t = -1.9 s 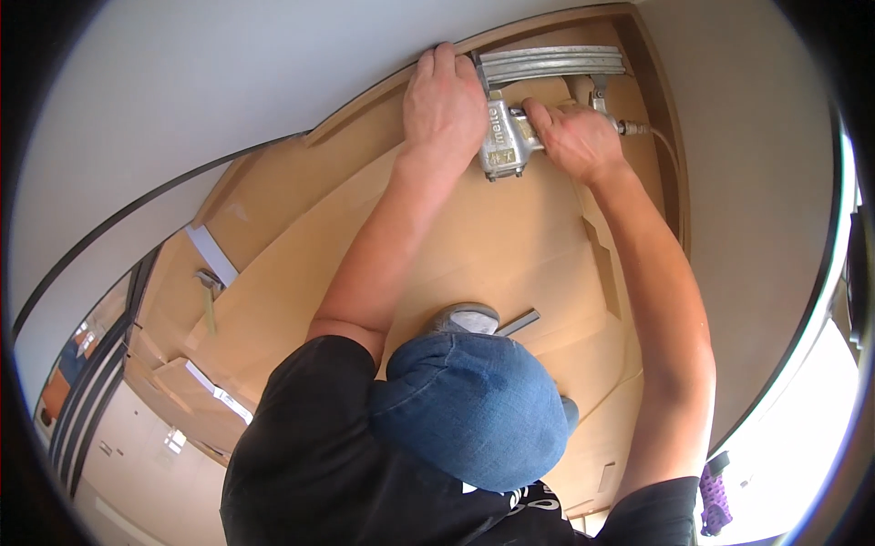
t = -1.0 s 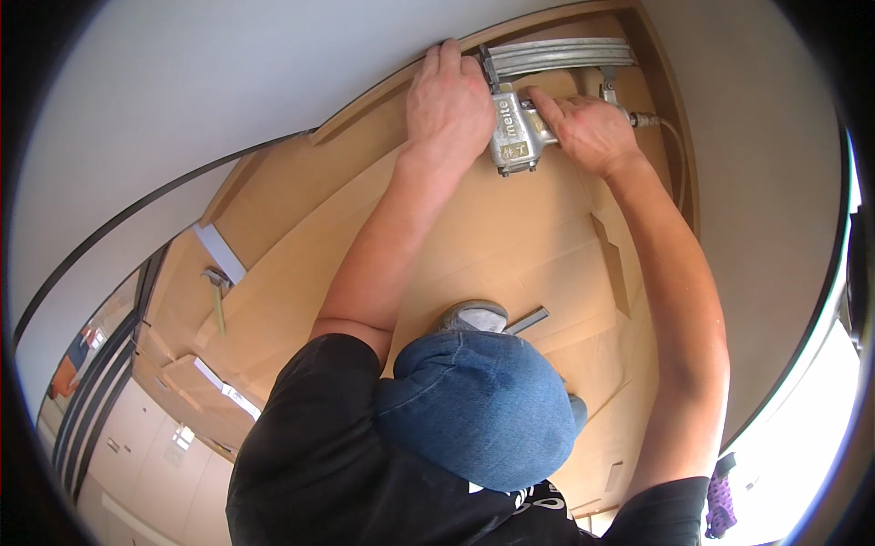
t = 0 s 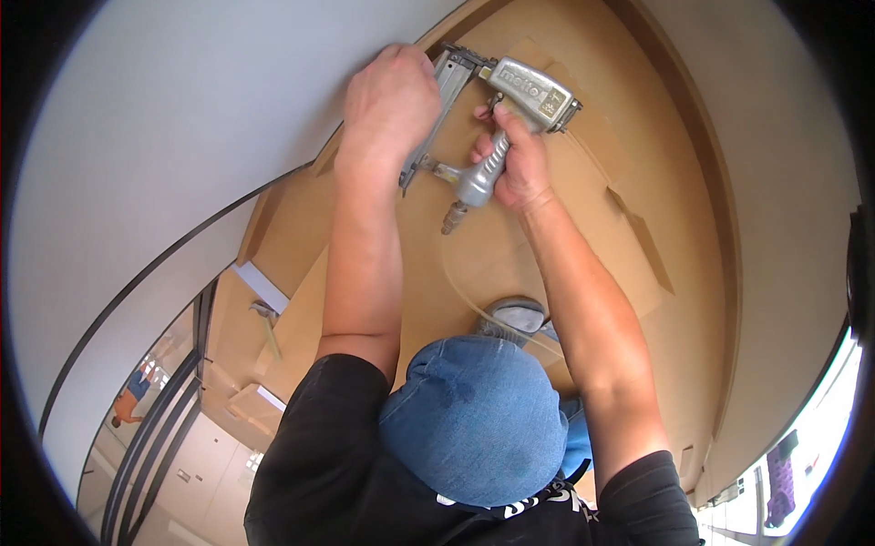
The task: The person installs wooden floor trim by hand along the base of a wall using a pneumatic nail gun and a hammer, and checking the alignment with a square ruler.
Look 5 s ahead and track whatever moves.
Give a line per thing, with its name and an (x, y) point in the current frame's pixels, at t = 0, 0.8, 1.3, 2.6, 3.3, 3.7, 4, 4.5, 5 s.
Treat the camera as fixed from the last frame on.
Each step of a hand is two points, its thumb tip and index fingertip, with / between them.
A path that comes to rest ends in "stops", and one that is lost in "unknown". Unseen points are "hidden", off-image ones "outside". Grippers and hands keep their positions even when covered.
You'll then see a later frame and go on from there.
silver pneumatic nail gun: (489, 120) (486, 116) (489, 115) (608, 277) stops
left hand: (418, 72)/(422, 68) (420, 73)/(421, 73) (421, 75)/(423, 72) (421, 44)/(434, 58) (425, 44)/(436, 65) (528, 23)/(514, 17) (514, 3)/outside outside (520, 74)/(537, 45)
right hand: (500, 109)/(486, 112) (494, 105)/(481, 108) (492, 102)/(481, 106) (624, 271)/(610, 271) (624, 274)/(609, 275) (621, 277)/(609, 275) stops

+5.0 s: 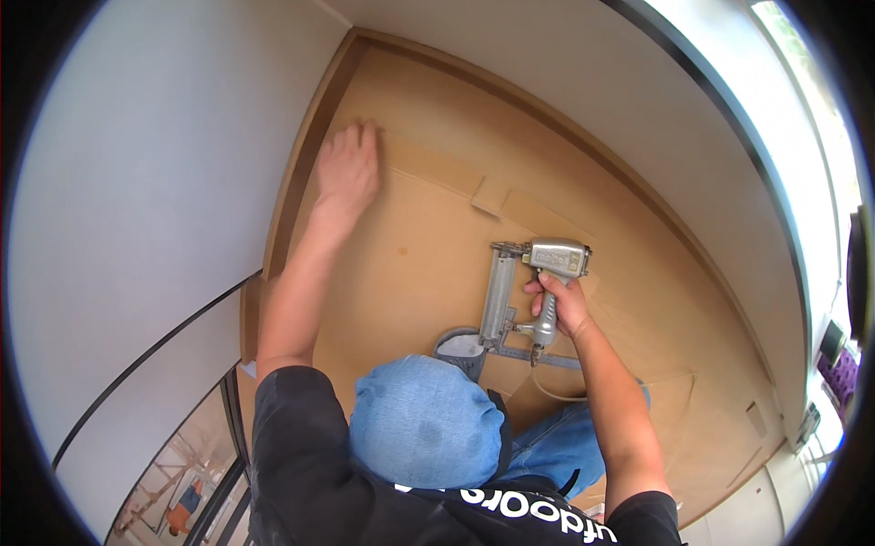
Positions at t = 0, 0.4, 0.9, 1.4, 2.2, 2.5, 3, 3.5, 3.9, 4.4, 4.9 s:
silver pneumatic nail gun: (533, 281) (539, 271) (544, 245) (551, 238) (668, 429) (664, 453) (644, 427) (623, 415) (641, 366) (625, 336) hidden
left hand: (365, 152)/(366, 124) (501, 155)/(506, 130) (277, 273)/(276, 275) (308, 257)/(299, 251) (279, 272)/(268, 262) (316, 284)/(311, 274) (386, 265)/(383, 255) (378, 296)/(373, 279) (368, 384)/(359, 372) (406, 444)/(403, 440) (373, 388)/(372, 385)
right hand: (542, 274)/(536, 274) (549, 264)/(543, 267) (557, 253)/(549, 259) (567, 261)/(558, 263) (668, 434)/(674, 427) (656, 454)/(663, 447) (634, 434)/(642, 431) (611, 422)/(626, 419) (614, 362)/(635, 353) (614, 339)/(629, 328) (593, 317)/(600, 303)

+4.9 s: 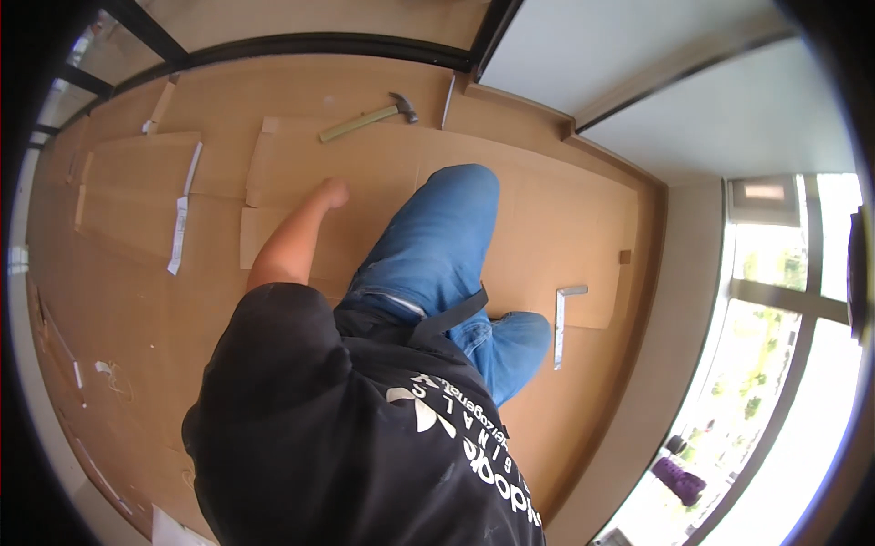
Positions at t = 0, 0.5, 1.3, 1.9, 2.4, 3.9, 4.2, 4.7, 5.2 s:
claw hammer with yellow-green handle: (369, 119) (396, 128) (394, 121) (397, 124) (384, 124) (432, 115) (507, 96) (497, 92) (495, 99)
left hand: (346, 193)/(345, 191) (371, 129)/(361, 123) (370, 132)/(365, 119) (369, 132)/(365, 119) (426, 114)/(428, 98) (419, 140)/(419, 133) (496, 113)/(505, 113) (490, 114)/(481, 106) (486, 108)/(481, 99)
right hand: (495, 410)/(507, 410) (541, 393)/(548, 397) (539, 376)/(545, 382) (542, 372)/(544, 377) (542, 382)/(541, 380) (487, 170)/(491, 153) (502, 138)/(505, 132) (507, 120)/(515, 113) (506, 127)/(513, 120)

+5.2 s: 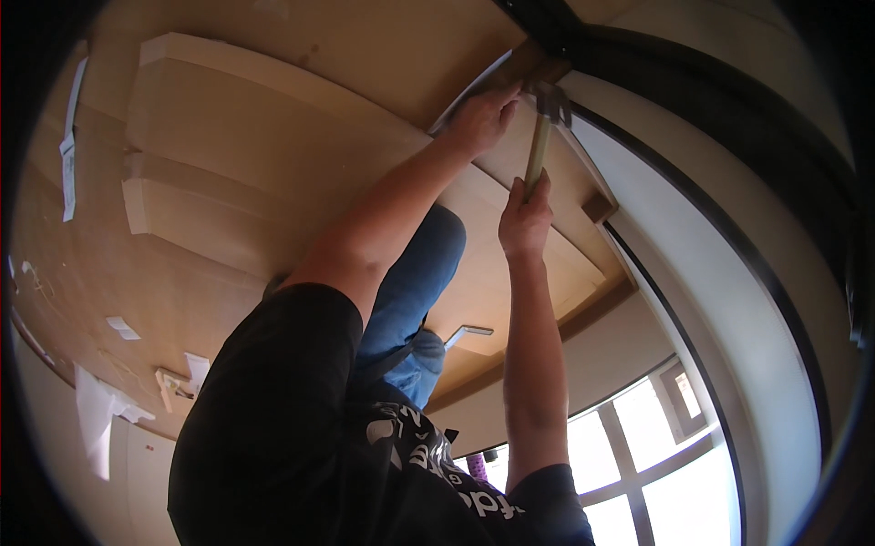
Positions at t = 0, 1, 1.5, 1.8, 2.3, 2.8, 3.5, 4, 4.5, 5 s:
claw hammer with yellow-green handle: (539, 143) (499, 235) (491, 263) (489, 265) (492, 264) (492, 264) (490, 265) (489, 260) (462, 396) (538, 323)
left hand: (517, 106)/(521, 84) (506, 110)/(513, 87) (509, 113)/(514, 86) (525, 115)/(524, 88) (513, 117)/(514, 95) (509, 108)/(515, 87) (398, 165)/(412, 145) (397, 195)/(411, 174) (482, 376)/(480, 372) (575, 419)/(589, 413)
right hand: (518, 180)/(537, 169) (480, 267)/(501, 257) (478, 296)/(493, 286) (480, 292)/(492, 281) (461, 311)/(472, 300) (453, 308)/(464, 297) (468, 298)/(490, 292) (467, 274)/(476, 275) (433, 409)/(446, 399) (293, 393)/(287, 392)

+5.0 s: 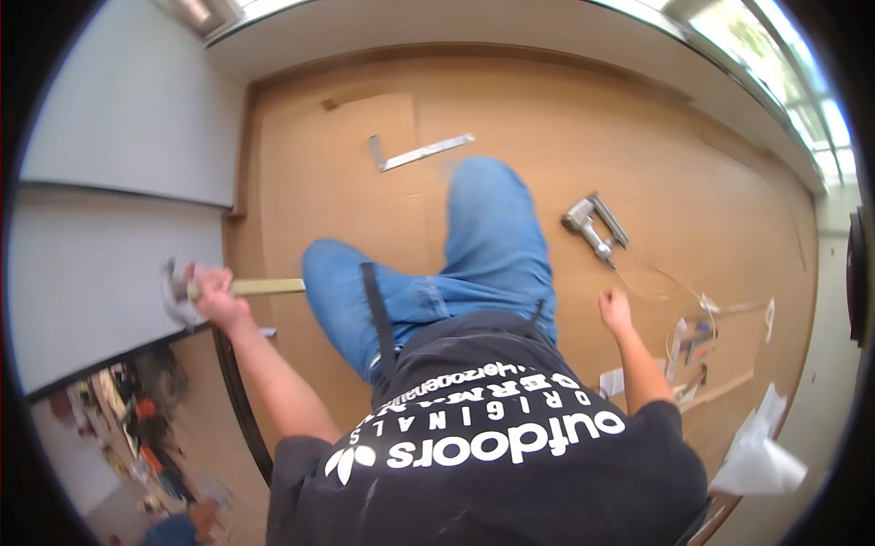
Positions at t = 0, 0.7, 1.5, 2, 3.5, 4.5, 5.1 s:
silver pneumatic nail gun: (593, 225) (593, 225) (593, 225) (598, 224) (760, 291) (729, 339) (755, 335)
claw hammer with yellow-green handle: (235, 288) (369, 169) (395, 169) (311, 149) (628, 137) (802, 170) (798, 206)
metal square ruler: (417, 153) (417, 153) (455, 151) (400, 91) (658, 148) (804, 182) (802, 219)
left hand: (200, 269)/(194, 259) (377, 174)/(370, 169) (414, 181)/(409, 170) (361, 167)/(363, 141) (642, 150)/(636, 144) (796, 172)/(797, 168) (794, 214)/(793, 209)
right hand: (601, 295)/(606, 300) (580, 383)/(585, 368) (593, 335)/(603, 330) (554, 248)/(556, 227) (748, 301)/(750, 308) (726, 329)/(721, 339) (795, 290)/(790, 292)

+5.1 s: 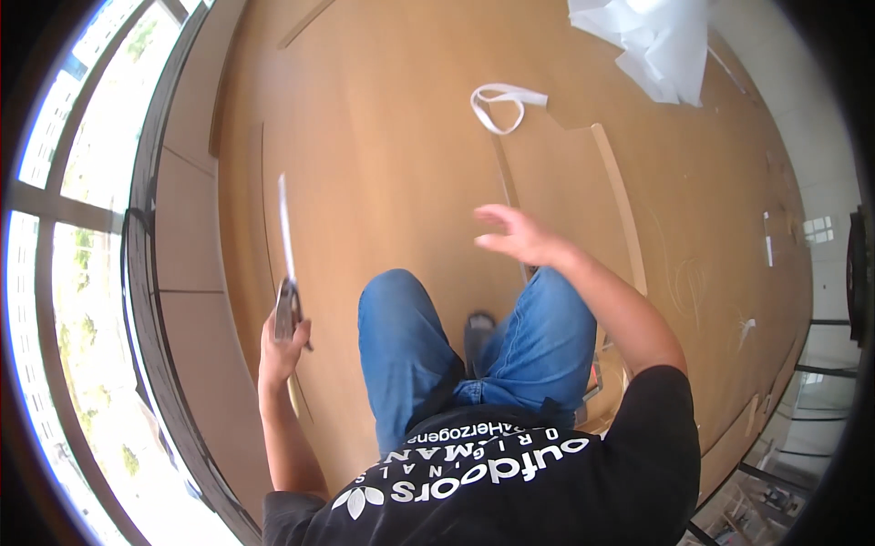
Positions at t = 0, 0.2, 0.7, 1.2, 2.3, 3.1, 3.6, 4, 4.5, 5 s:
silver pneumatic nail gun: (562, 267) (563, 262) (570, 242) hidden hidden hidden hidden hidden hidden hidden
claw hammer with yellow-green handle: (287, 332) (361, 228) (551, 149) (558, 198) hidden hidden hidden hidden hidden hidden
metal square ruler: (286, 235) (390, 107) (561, 84) (540, 171) hidden hidden hidden hidden hidden hidden
long wooden trim board: (247, 259) (247, 259) (247, 259) (247, 259) (310, 264) (287, 259) (291, 287) (279, 276) (276, 290) (284, 295)
left hand: (307, 323)/(299, 326) (388, 227)/(372, 197) (375, 181)/(371, 150) (291, 377)/(282, 376) (290, 324)/(278, 327) (260, 320)/(254, 322) (282, 416)/(290, 427) (283, 430)/(294, 435) (281, 431)/(291, 433) (275, 420)/(285, 429)
right hand: (480, 242)/(477, 213) (390, 263)/(371, 190) (560, 97)/(548, 100) (556, 196)/(559, 190) (327, 153)/(318, 152) (258, 189)/(255, 191) (246, 197)/(247, 194) (243, 192)/(250, 177) (234, 207)/(240, 185) (236, 189)/(240, 189)

